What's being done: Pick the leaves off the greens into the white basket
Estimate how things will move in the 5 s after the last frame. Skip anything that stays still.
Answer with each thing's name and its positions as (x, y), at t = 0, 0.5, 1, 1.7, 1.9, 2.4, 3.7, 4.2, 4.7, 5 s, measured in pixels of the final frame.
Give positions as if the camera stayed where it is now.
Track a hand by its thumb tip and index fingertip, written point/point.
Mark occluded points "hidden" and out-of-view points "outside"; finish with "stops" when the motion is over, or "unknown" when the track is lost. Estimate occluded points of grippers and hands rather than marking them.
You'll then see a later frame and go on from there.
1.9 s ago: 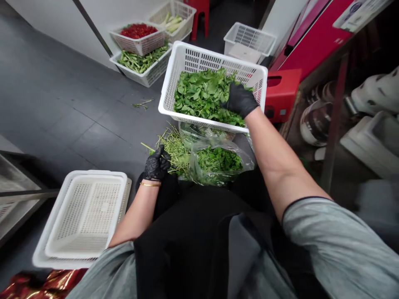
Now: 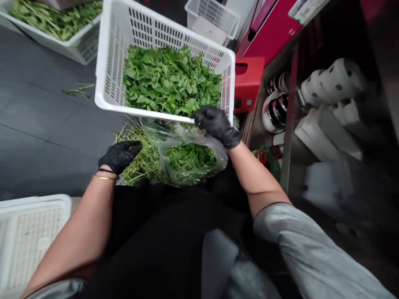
bunch of leafy greens: hidden hidden hidden hidden hidden hidden (187, 162) (191, 156) (158, 193) (160, 183)
clear plastic bag of greens: (192, 160) (192, 164) (191, 162) (190, 162) (191, 162) (188, 162) (190, 171) stops
left hand: (144, 148)/(139, 147) (168, 177)/(165, 171) (164, 178)/(158, 177) (166, 171)/(159, 172) (168, 170)/(161, 172) (168, 169)/(162, 172) (171, 171)/(168, 171) unknown

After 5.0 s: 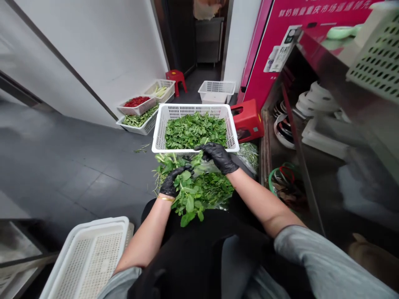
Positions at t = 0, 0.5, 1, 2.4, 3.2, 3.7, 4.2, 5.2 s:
bunch of leafy greens: (182, 183) (181, 178) (176, 181) (161, 183) (167, 200) (175, 197) (171, 192) (172, 196)
left hand: (184, 171)/(184, 169) (188, 170)/(186, 168) (185, 171)/(181, 167) (168, 173)/(165, 172) (175, 189)/(175, 184) (179, 185)/(179, 181) unknown
right hand: (200, 146)/(197, 151) (187, 157)/(189, 158) (204, 132)/(203, 136) (188, 168)/(189, 171) (168, 176)/(169, 177) (179, 172)/(178, 172) (182, 165)/(192, 167) (177, 174)/(183, 175)

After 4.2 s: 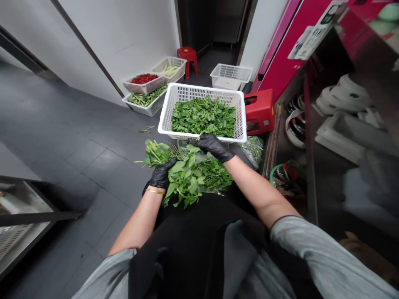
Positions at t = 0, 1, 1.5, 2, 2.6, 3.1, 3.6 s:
bunch of leafy greens: (175, 170) (175, 174) (170, 175) (175, 172) (168, 157) (168, 157) (170, 163)
right hand: (189, 146)/(198, 149) (183, 153)/(188, 155) (194, 145)/(200, 147) (192, 143)/(195, 146) (196, 122)/(197, 116) (204, 113)/(206, 120) (180, 160)/(181, 164)

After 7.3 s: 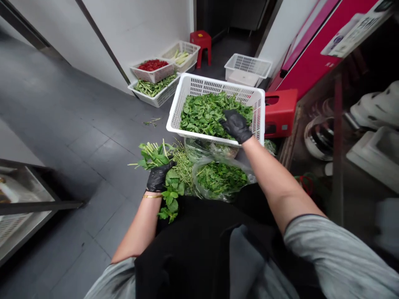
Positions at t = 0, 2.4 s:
bunch of leafy greens: (162, 172) (175, 176)
left hand: (178, 162)/(175, 158) (187, 169)/(189, 172)
right hand: (212, 116)/(216, 116) (211, 129)/(212, 122)

